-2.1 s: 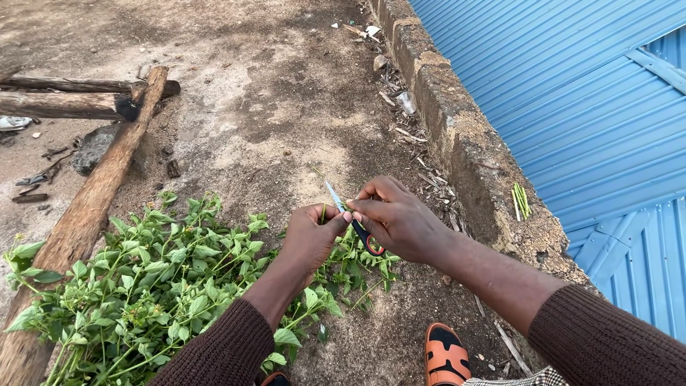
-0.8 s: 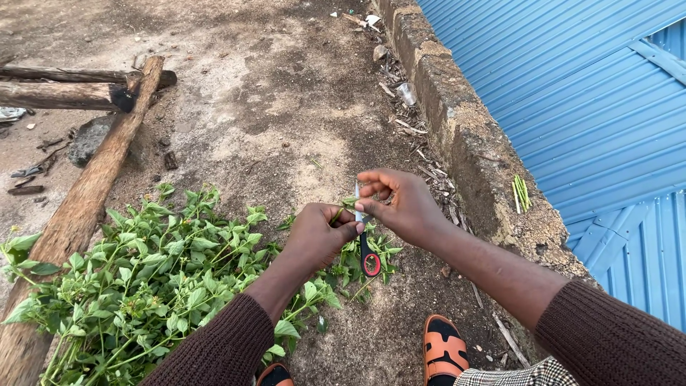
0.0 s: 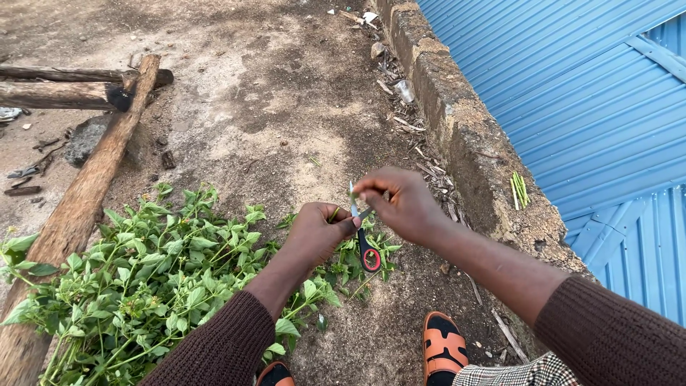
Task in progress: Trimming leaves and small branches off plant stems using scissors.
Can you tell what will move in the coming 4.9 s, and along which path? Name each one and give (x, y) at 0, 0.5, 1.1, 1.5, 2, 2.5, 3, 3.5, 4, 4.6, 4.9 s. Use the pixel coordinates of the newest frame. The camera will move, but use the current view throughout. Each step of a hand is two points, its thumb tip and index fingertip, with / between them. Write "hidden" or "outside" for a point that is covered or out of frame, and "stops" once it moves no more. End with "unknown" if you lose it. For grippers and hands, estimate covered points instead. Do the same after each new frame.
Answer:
red and black scissors: (358, 225) (358, 223) (362, 226) (362, 220) (360, 218) (349, 213) (352, 211) (352, 214) (359, 217) (360, 220) (351, 214)
short bare green stem: (334, 214) (337, 212) (340, 215) (341, 207) (340, 204) (323, 207) (325, 204) (327, 206) (332, 208) (338, 211) (326, 207)
small crumpled green leaf wad: (353, 194) (349, 196) (352, 202) (358, 196) (380, 164) (361, 186) (357, 196) (350, 204) (352, 199) (384, 172) (361, 193)
left hand: (359, 224)/(356, 230) (358, 224)/(353, 230) (363, 228)/(359, 232) (363, 222)/(360, 226) (362, 218)/(357, 221) (349, 212)/(348, 220) (351, 209)/(352, 214) (347, 214)/(350, 216) (358, 215)/(358, 224) (359, 224)/(358, 227) (350, 214)/(350, 220)
right hand: (365, 195)/(357, 194) (356, 205)/(379, 210) (358, 209)/(369, 221) (364, 199)/(369, 210) (378, 177)/(377, 183) (377, 182)/(370, 184) (365, 196)/(367, 199) (355, 201)/(352, 196) (360, 204)/(354, 192) (388, 170)/(386, 170) (370, 186)/(366, 186)

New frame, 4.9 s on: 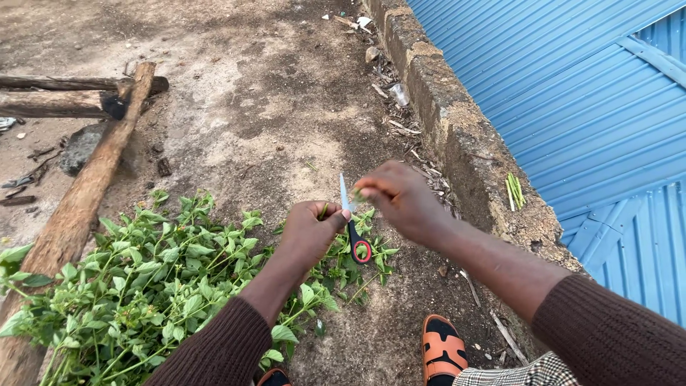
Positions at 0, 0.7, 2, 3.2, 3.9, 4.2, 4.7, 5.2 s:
small crumpled green leaf wad: (358, 195) (377, 171) (348, 200) (367, 192) (362, 183) (350, 198) (369, 178) (345, 204)
right hand: (367, 188)/(363, 188) (386, 176)/(383, 169) (358, 205)/(350, 202) (376, 195)/(370, 194) (371, 187)/(365, 180) (363, 201)/(356, 194) (378, 185)/(373, 184) (353, 211)/(351, 207)

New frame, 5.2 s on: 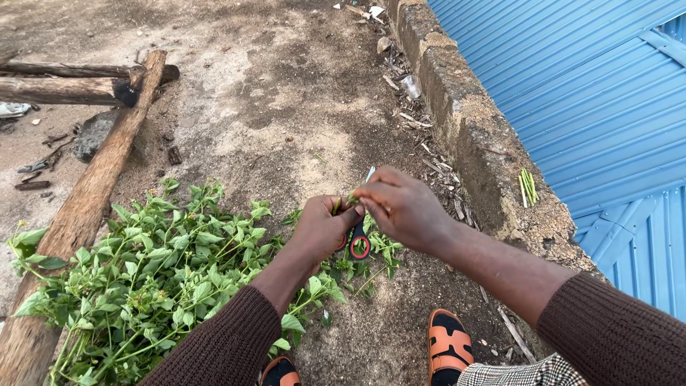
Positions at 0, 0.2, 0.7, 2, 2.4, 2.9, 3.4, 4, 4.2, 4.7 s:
red and black scissors: (358, 212) (359, 213) (357, 214) (347, 199) (312, 187) (321, 190) (326, 188) (413, 185) (446, 180) (434, 188)
short bare green stem: (336, 205) (335, 205) (334, 204) (322, 200) (321, 218) (332, 224) (344, 180) (496, 169) (515, 182) (511, 177)
small crumpled green leaf wad: (352, 199) (377, 180) (355, 204) hidden hidden hidden hidden hidden hidden hidden
left hand: (363, 212)/(364, 221) (363, 211)/(364, 218) (362, 213)/(362, 218) (351, 205)/(352, 204) (309, 187)/(316, 185) (315, 189)/(327, 188) (331, 167)/(336, 186) (424, 185)/(423, 191) (457, 187)/(458, 184) (444, 195)/(445, 192)
right hand: (360, 207)/(358, 202) (383, 186)/(380, 182) (368, 206)/(359, 201) (375, 197)/(380, 212) (348, 222)/(350, 222) (344, 239)/(342, 239) (366, 205)/(367, 210) (489, 199)/(484, 207) (512, 201)/(509, 210) (507, 202)/(506, 215)

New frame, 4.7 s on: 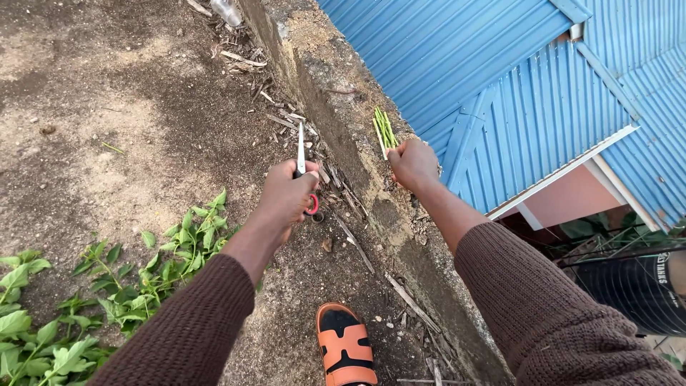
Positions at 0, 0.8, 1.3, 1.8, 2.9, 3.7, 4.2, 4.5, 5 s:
red and black scissors: (302, 170) (186, 252) (191, 252) (178, 244) (13, 324) (102, 351) (90, 327) (102, 324) (83, 312)
thin green plant sprig: (257, 291) (257, 291) (257, 291) (241, 299) (129, 274) (166, 299) (170, 305) (180, 298) (135, 317)
left hand: (315, 178)/(317, 171) (200, 249)/(205, 252) (205, 250)/(210, 251) (194, 244)/(197, 243) (72, 294)/(71, 293) (139, 311)/(152, 322) (144, 319)/(150, 295) (151, 317)/(164, 303) (141, 293)/(143, 292)
right hand: (391, 154)/(393, 171) (267, 247)/(268, 243) (263, 265)/(258, 251) (243, 292)/(227, 278) (165, 237)/(169, 239) (157, 278)/(168, 266) (184, 290)/(189, 292) (187, 286)/(188, 293) (136, 308)/(140, 283)

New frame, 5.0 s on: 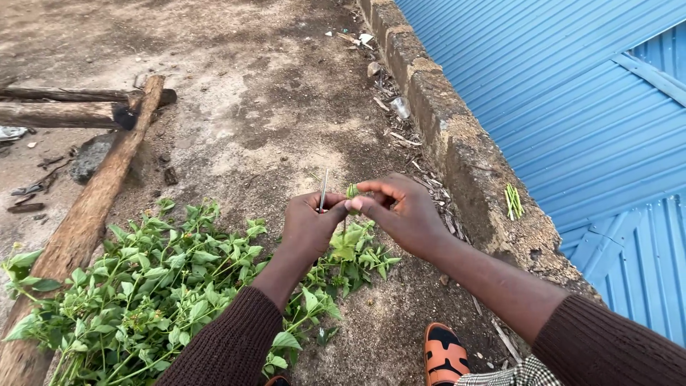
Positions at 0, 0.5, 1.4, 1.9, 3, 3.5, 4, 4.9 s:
red and black scissors: (322, 206) (321, 207) (337, 210) (323, 209) (342, 211) (347, 210) (349, 207) (335, 209)
thin green plant sprig: (347, 214) (349, 216) (363, 218) (352, 219) (370, 211) (373, 210) (374, 210) (363, 209)
left hand: (351, 205)/(348, 208) (347, 204)/(347, 206) (363, 216)/(365, 216) (345, 207)/(349, 205) (367, 214)/(367, 214) (367, 213)/(368, 212) (367, 212)/(366, 215) (360, 210)/(362, 208)
right hand: (361, 201)/(361, 193) (385, 191)/(391, 196) (366, 211)/(377, 210) (397, 175)/(394, 173) (376, 198)/(381, 202) (375, 198)/(382, 204) (384, 185)/(389, 191) (369, 201)/(366, 205)

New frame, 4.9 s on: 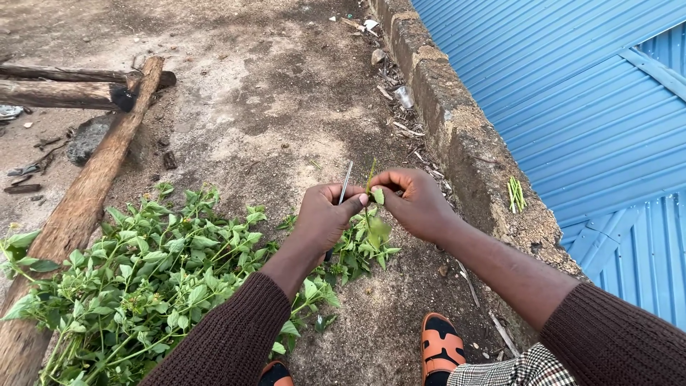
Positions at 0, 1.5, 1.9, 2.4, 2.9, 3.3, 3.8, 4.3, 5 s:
red and black scissors: (341, 199) (334, 196) (340, 196) (347, 200) (351, 198) (336, 194) (343, 198) (339, 199) (331, 187)
thin green plant sprig: (369, 200) (356, 186) (364, 188) (374, 189) (378, 182) (362, 178) (371, 185) (365, 182) (370, 208)
left hand: (365, 200)/(368, 199) (353, 189)/(358, 191) (363, 192)/(367, 199) (370, 202)/(373, 202) (372, 200)/(375, 203) (357, 191)/(360, 194) (364, 197)/(366, 201) (361, 197)/(365, 201) (358, 179)/(360, 184)
right hand: (375, 192)/(371, 196) (396, 159)/(395, 160) (369, 194)/(371, 194) (381, 189)/(387, 193) (385, 184)/(393, 191) (395, 175)/(399, 137) (375, 187)/(370, 188) (367, 190)/(370, 200) (362, 197)/(362, 202)

